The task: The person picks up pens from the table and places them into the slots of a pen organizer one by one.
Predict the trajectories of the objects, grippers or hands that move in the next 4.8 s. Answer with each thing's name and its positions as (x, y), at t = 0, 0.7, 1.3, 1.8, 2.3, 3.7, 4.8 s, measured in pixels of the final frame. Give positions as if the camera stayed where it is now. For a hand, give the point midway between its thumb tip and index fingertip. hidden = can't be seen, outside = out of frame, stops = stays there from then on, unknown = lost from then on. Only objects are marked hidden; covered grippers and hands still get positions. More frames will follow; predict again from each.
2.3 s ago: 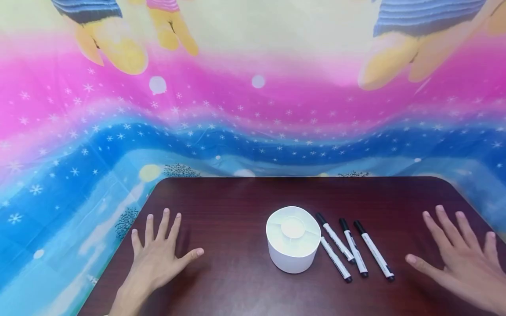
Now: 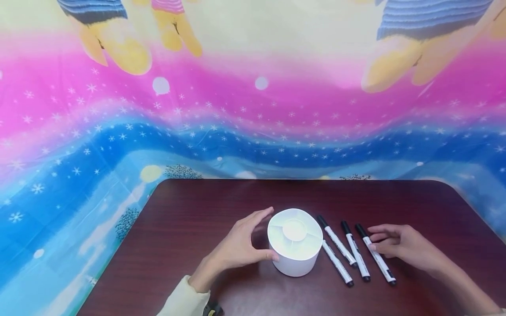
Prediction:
white marker with black cap: (376, 254) (376, 248) (347, 214) (335, 199) (330, 203) (320, 211) (321, 213)
right hand: (375, 239) (375, 236) (351, 202) (344, 191) (339, 192) (325, 205) (326, 207)

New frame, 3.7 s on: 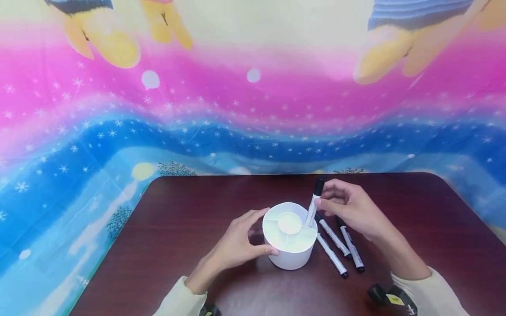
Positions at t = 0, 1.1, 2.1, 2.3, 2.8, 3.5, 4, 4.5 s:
white marker with black cap: (314, 204) (316, 205) (272, 206) stops
right hand: (319, 197) (320, 199) (340, 206) (346, 211) (354, 219) (354, 228) (352, 228) (349, 231)

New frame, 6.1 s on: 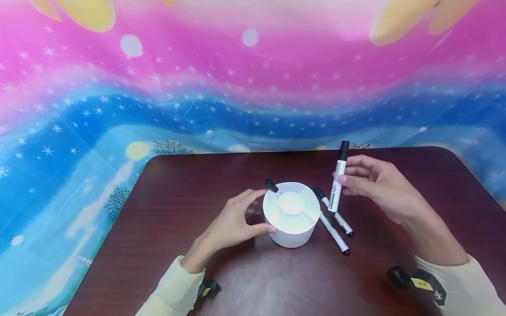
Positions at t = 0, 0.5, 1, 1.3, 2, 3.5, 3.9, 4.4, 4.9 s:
white marker with black cap: (338, 177) (328, 180) (321, 185) (274, 187) stops
right hand: (343, 173) (334, 174) (329, 179) (326, 182) (340, 183) (342, 191) (336, 194) (332, 201) (334, 205)

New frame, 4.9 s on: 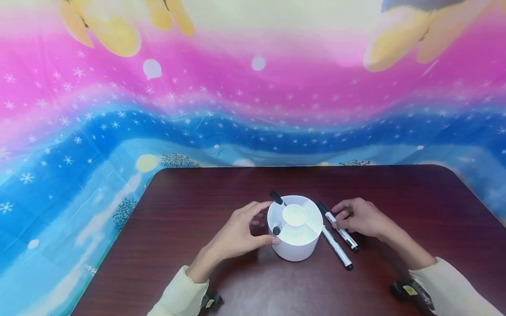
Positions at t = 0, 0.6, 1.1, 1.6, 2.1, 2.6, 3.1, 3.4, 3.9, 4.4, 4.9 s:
white marker with black cap: (338, 226) (342, 220) (345, 208) (338, 192) (335, 196) (330, 202) (327, 204) (283, 198) stops
right hand: (337, 219) (341, 214) (346, 202) (339, 191) (336, 193) (330, 195) (326, 197) (326, 198) (330, 196) (339, 203) (336, 215)

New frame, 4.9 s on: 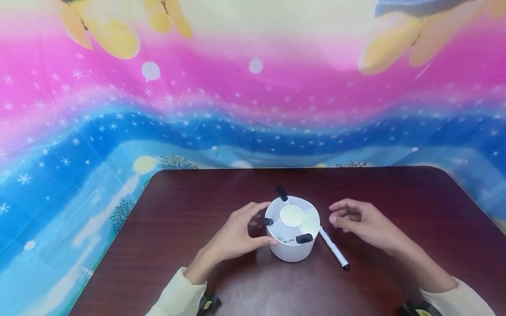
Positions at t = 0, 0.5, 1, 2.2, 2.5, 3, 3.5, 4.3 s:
white marker with black cap: (334, 247) (334, 247) (334, 247) (337, 231) (338, 217) (347, 192) (331, 188) (322, 197)
right hand: (333, 216) (328, 218) (326, 221) (331, 218) (339, 202) (355, 180) (339, 174) (330, 179)

